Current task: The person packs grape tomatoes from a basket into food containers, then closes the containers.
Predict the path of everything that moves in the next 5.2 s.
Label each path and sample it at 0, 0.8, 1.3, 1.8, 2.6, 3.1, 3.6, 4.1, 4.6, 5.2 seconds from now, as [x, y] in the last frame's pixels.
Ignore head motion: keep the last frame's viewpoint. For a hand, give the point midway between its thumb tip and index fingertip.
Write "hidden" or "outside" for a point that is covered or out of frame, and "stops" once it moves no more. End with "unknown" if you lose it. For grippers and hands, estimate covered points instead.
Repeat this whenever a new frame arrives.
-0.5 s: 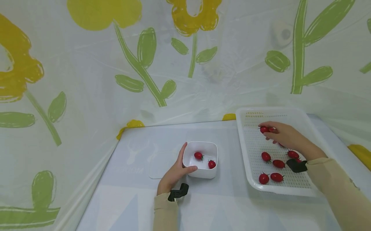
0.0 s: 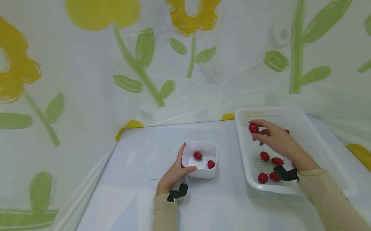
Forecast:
red grape tomato: [253, 128] [235, 136] [222, 144] [214, 146] [213, 151] [211, 158] stops
right hand: [250, 130] [232, 137] [218, 144] [211, 146] [209, 151] [209, 153] [209, 152] [212, 149] [232, 139] [249, 126]

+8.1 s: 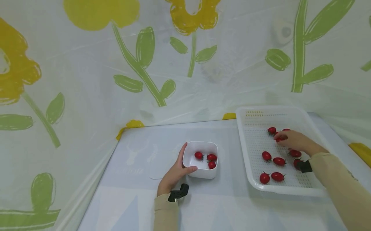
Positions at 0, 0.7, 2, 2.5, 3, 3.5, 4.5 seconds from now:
red grape tomato: [280, 139] [270, 130] [225, 144] [215, 152] [210, 157] [210, 160] [199, 168]
right hand: [275, 143] [265, 133] [222, 146] [211, 154] [207, 158] stops

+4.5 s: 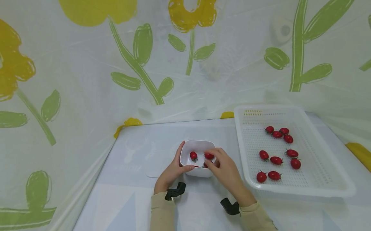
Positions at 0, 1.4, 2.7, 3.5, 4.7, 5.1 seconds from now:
red grape tomato: [277, 134] [277, 134] [277, 134] [275, 137] [265, 125] [256, 125]
right hand: [204, 158] [251, 123] [274, 130] [271, 142] [261, 127] [252, 125]

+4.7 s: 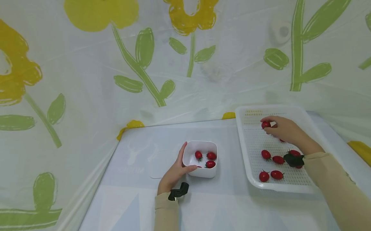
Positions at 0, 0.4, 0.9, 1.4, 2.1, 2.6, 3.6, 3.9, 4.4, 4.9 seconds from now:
red grape tomato: [266, 124] [257, 123] [237, 131] [219, 142] [206, 152] [205, 156] [196, 163] stops
right hand: [262, 127] [253, 125] [235, 133] [217, 143] [202, 154] [201, 159] [201, 160] [202, 158] [208, 152] [221, 145]

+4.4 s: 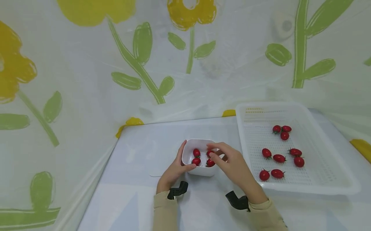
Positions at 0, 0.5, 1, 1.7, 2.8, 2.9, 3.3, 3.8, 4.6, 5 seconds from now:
red grape tomato: [285, 135] [285, 135] hidden hidden [285, 138] [284, 138] [282, 134] [274, 130] [255, 128] [241, 134]
right hand: [208, 151] [221, 144] [248, 132] [275, 131] [280, 141] [279, 142] [277, 137] [270, 132] [252, 129] [239, 135]

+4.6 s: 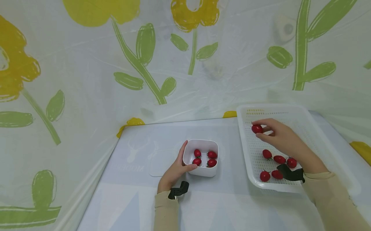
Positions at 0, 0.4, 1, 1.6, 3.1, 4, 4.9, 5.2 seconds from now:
red grape tomato: [257, 128] [243, 135] [221, 145] [214, 147] [201, 160] stops
right hand: [254, 130] [240, 136] [218, 146] [211, 149] [203, 155] [216, 144] [239, 137] [247, 139]

